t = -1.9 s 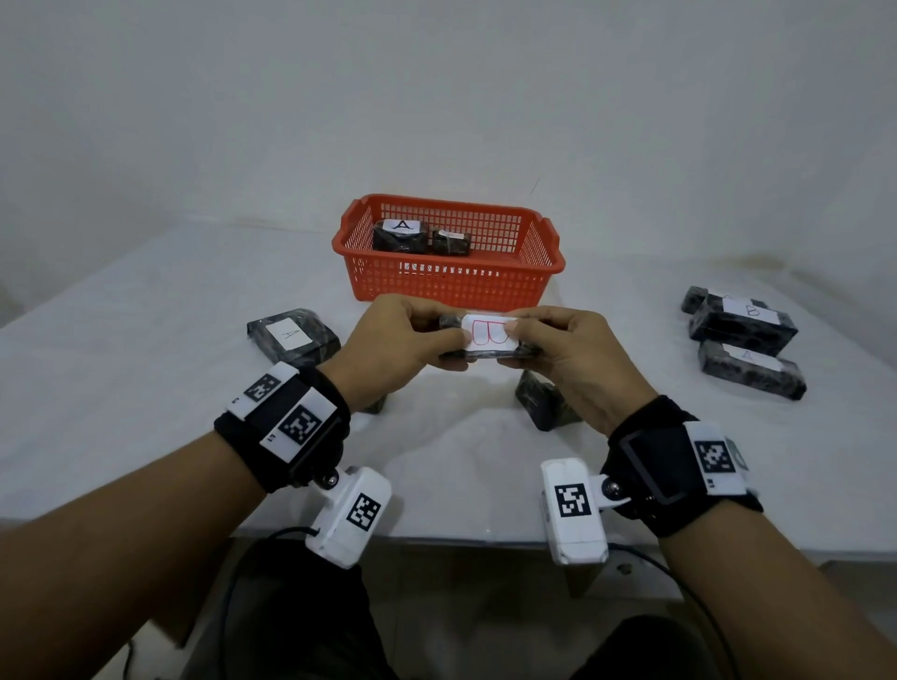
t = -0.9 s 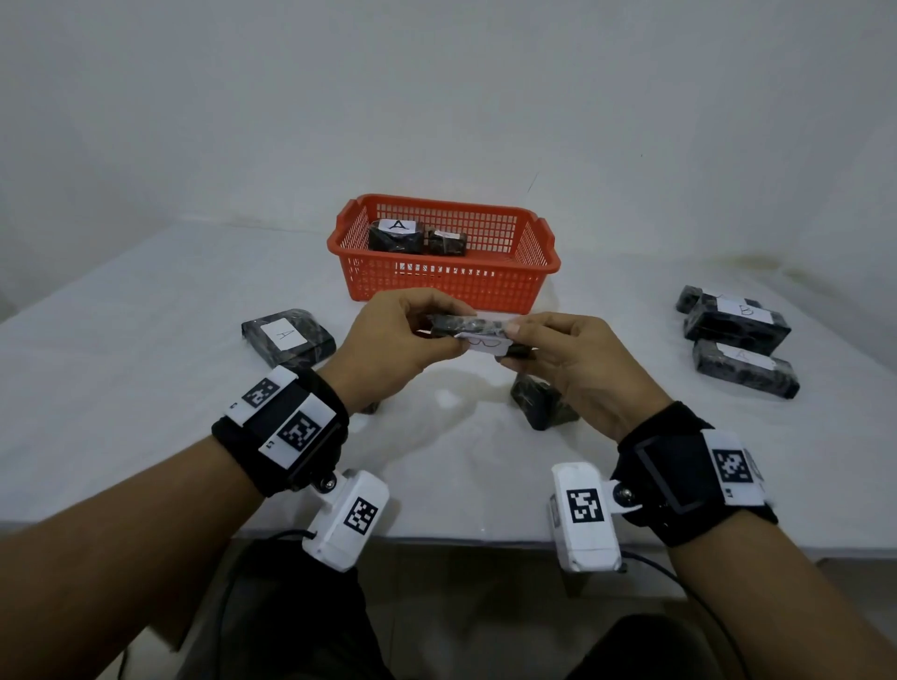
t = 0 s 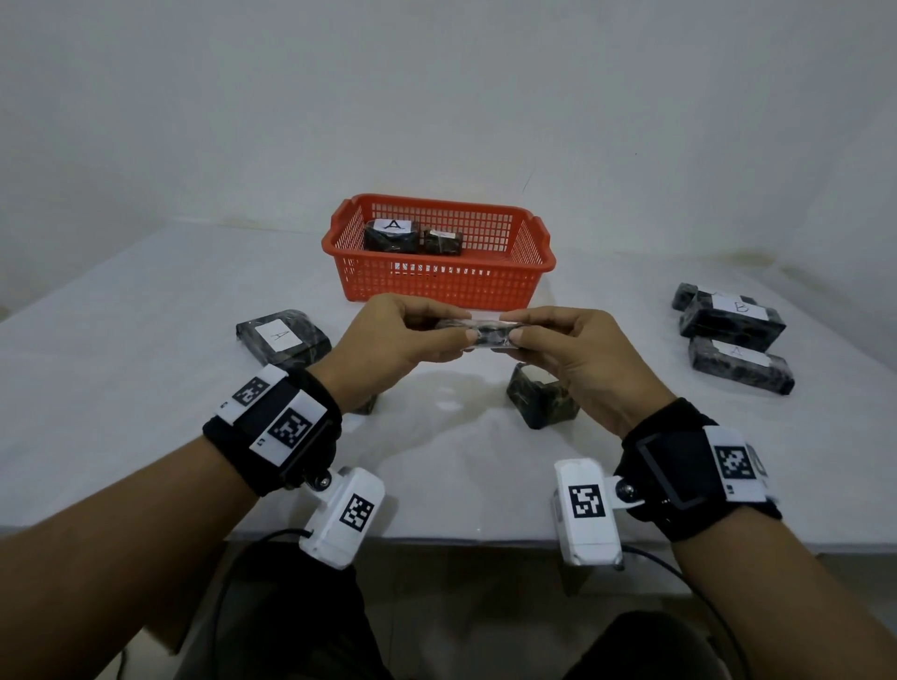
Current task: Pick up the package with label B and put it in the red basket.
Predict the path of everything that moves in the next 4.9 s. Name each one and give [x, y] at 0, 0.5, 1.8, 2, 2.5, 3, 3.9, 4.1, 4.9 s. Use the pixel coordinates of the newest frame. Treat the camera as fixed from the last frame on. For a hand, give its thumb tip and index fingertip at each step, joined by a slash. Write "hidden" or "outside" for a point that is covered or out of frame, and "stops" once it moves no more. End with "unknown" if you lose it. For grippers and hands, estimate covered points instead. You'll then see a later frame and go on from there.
left hand: [467, 332]/[469, 318] [468, 341]/[469, 319] [467, 339]/[473, 337] [460, 333]/[469, 340] [469, 343]/[477, 346] [468, 353]/[471, 335] [470, 352]/[481, 333] [496, 331]/[501, 339] [494, 346]/[500, 341]
right hand: [515, 333]/[505, 323] [498, 350]/[498, 326] [512, 328]/[502, 331] [509, 338]/[502, 329] [491, 349]/[503, 335] [524, 320]/[504, 319] [512, 326]/[490, 323] [502, 338]/[495, 328] [507, 342]/[498, 329]

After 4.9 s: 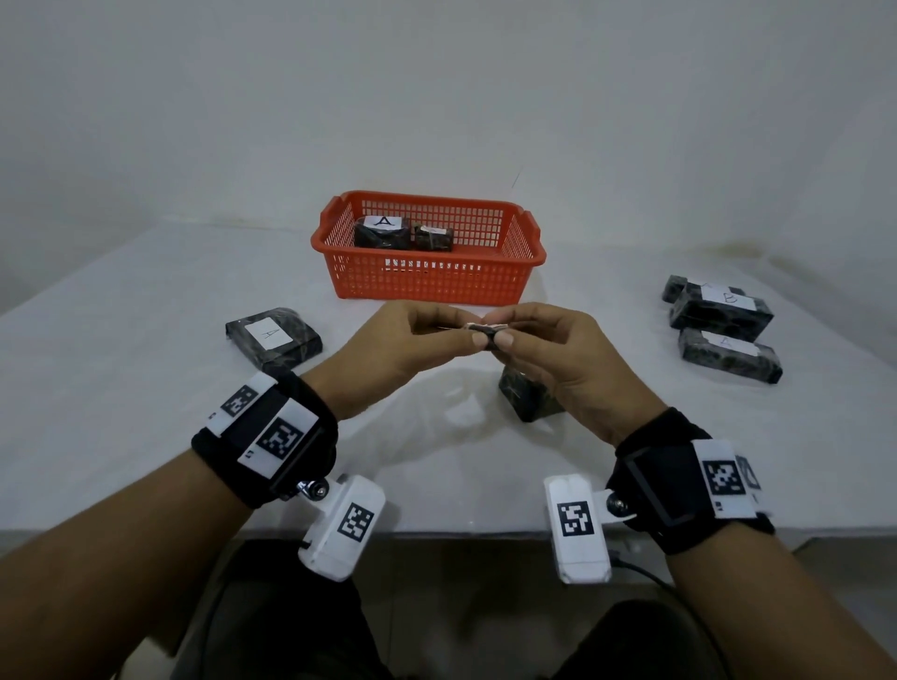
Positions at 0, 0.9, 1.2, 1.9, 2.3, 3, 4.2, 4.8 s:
small dark wrapped package with label B: [488, 335] [491, 336] [491, 346] [496, 329] [496, 335] [484, 331] [489, 205] [474, 207]
left hand: [483, 339]/[490, 334] [481, 365]/[477, 314] [484, 324]/[483, 290] [496, 319]/[497, 297] [483, 324]/[493, 326] [474, 314]/[491, 332] [483, 190]/[479, 203] [466, 199]/[462, 213]
right hand: [496, 335]/[487, 323] [504, 319]/[489, 311] [492, 349]/[502, 298] [508, 313]/[484, 320] [496, 325]/[486, 326] [504, 327]/[484, 324] [497, 179]/[492, 175] [478, 192]/[483, 194]

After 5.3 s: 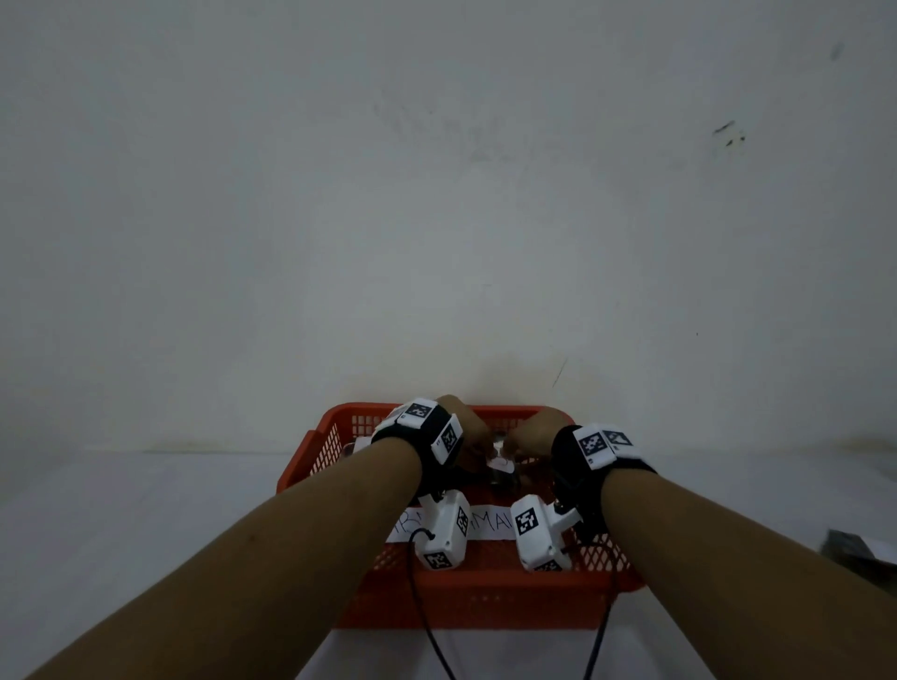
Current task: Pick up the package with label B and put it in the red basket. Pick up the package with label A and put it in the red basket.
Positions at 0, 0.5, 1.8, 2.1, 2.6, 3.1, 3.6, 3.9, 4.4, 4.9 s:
small dark wrapped package with label B: [500, 464] [494, 479] hidden [493, 496] stops
left hand: [495, 441]/[489, 434] [495, 472]/[474, 461] [343, 504]/[338, 450] outside/[197, 605] outside outside outside outside outside outside
right hand: [504, 448]/[515, 452] [510, 474]/[514, 474] [341, 586]/[372, 449] outside/[282, 606] outside outside outside outside outside outside

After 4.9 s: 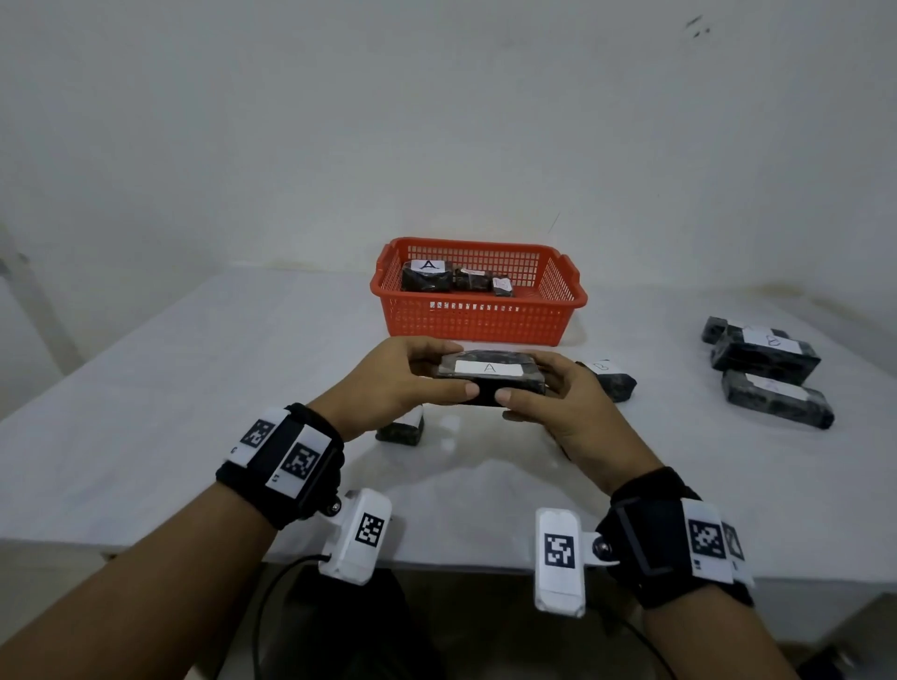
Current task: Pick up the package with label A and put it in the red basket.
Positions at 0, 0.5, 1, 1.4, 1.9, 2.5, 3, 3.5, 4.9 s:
flat wide dark wrapped package with label A: [489, 377] [506, 389] [517, 395] [516, 398] [518, 392] [520, 388] [519, 388] [517, 377] [527, 388]
left hand: [472, 391]/[472, 354] [493, 417]/[481, 340] [493, 381]/[502, 364] [491, 387]/[498, 367] [493, 400]/[494, 376] [498, 383]/[497, 368] [521, 393]/[492, 356] [510, 386]/[498, 351] [498, 384]/[504, 348]
right hand: [496, 393]/[508, 355] [524, 379]/[520, 366] [522, 386]/[520, 372] [522, 414]/[524, 383] [527, 393]/[532, 368] [527, 381]/[532, 368] [536, 393]/[548, 366] [524, 388]/[535, 357] [543, 400]/[539, 378]

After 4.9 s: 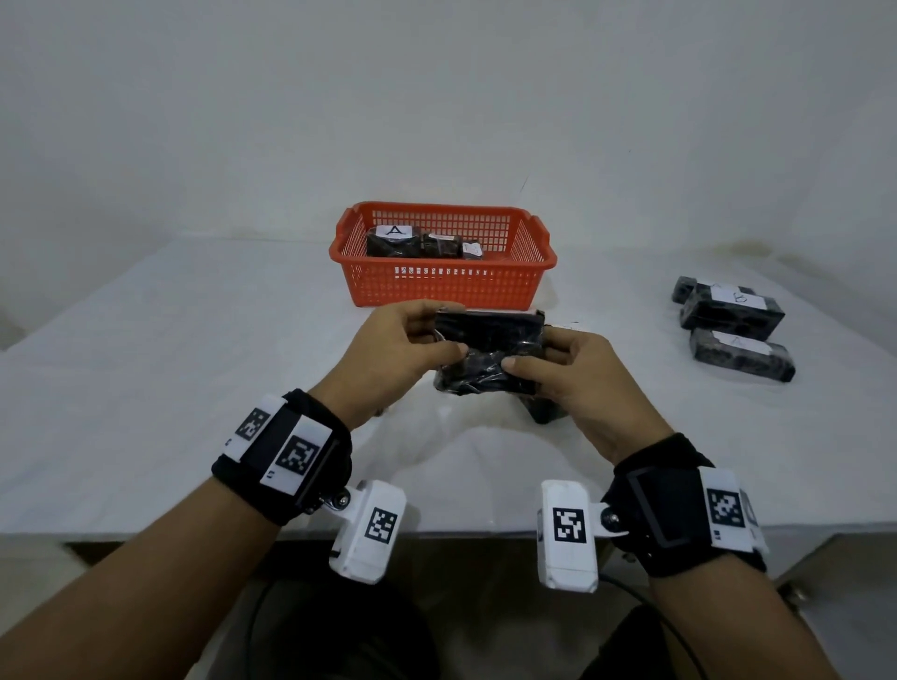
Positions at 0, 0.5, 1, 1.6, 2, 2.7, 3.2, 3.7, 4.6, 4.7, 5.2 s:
flat wide dark wrapped package with label A: [489, 351] [485, 352] [479, 340] [486, 346] [496, 346] [497, 353] [498, 352] [493, 359] [501, 359] [494, 354] [476, 324]
left hand: [459, 348]/[466, 310] [457, 355]/[461, 321] [454, 354]/[456, 323] [488, 346]/[493, 346] [477, 335]/[489, 341] [486, 363]/[469, 332] [492, 396]/[465, 308] [476, 340]/[476, 308] [497, 352]/[503, 355] [485, 343]/[492, 358] [450, 291]/[477, 319]
right hand: [506, 362]/[503, 340] [513, 341]/[505, 334] [514, 329]/[490, 325] [497, 340]/[489, 340] [519, 336]/[501, 339] [521, 366]/[510, 336] [514, 332]/[515, 320] [531, 316]/[522, 319] [509, 336]/[498, 356] [515, 341]/[499, 357] [498, 349]/[509, 316]

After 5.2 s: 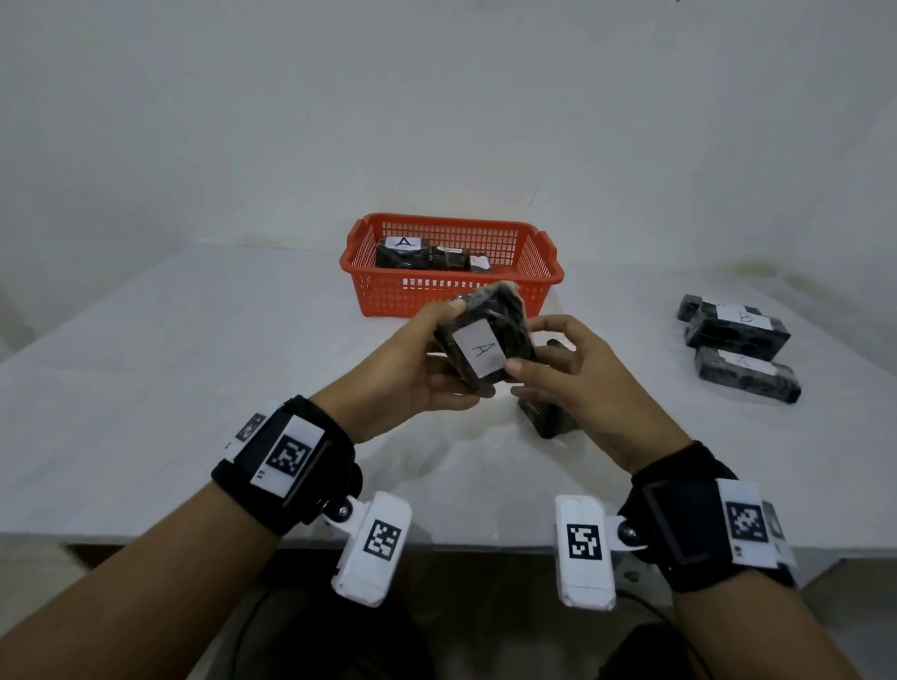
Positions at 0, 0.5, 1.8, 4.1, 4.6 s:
flat wide dark wrapped package with label A: [485, 338] [492, 299] [442, 204] [403, 270] [403, 270]
left hand: [461, 305]/[486, 332] [451, 291]/[448, 280] [428, 198]/[422, 203] [395, 231]/[391, 229] [444, 178]/[429, 145]
right hand: [507, 362]/[518, 330] [521, 296]/[534, 282] [457, 204]/[466, 210] [430, 224]/[443, 232] [449, 196]/[459, 154]

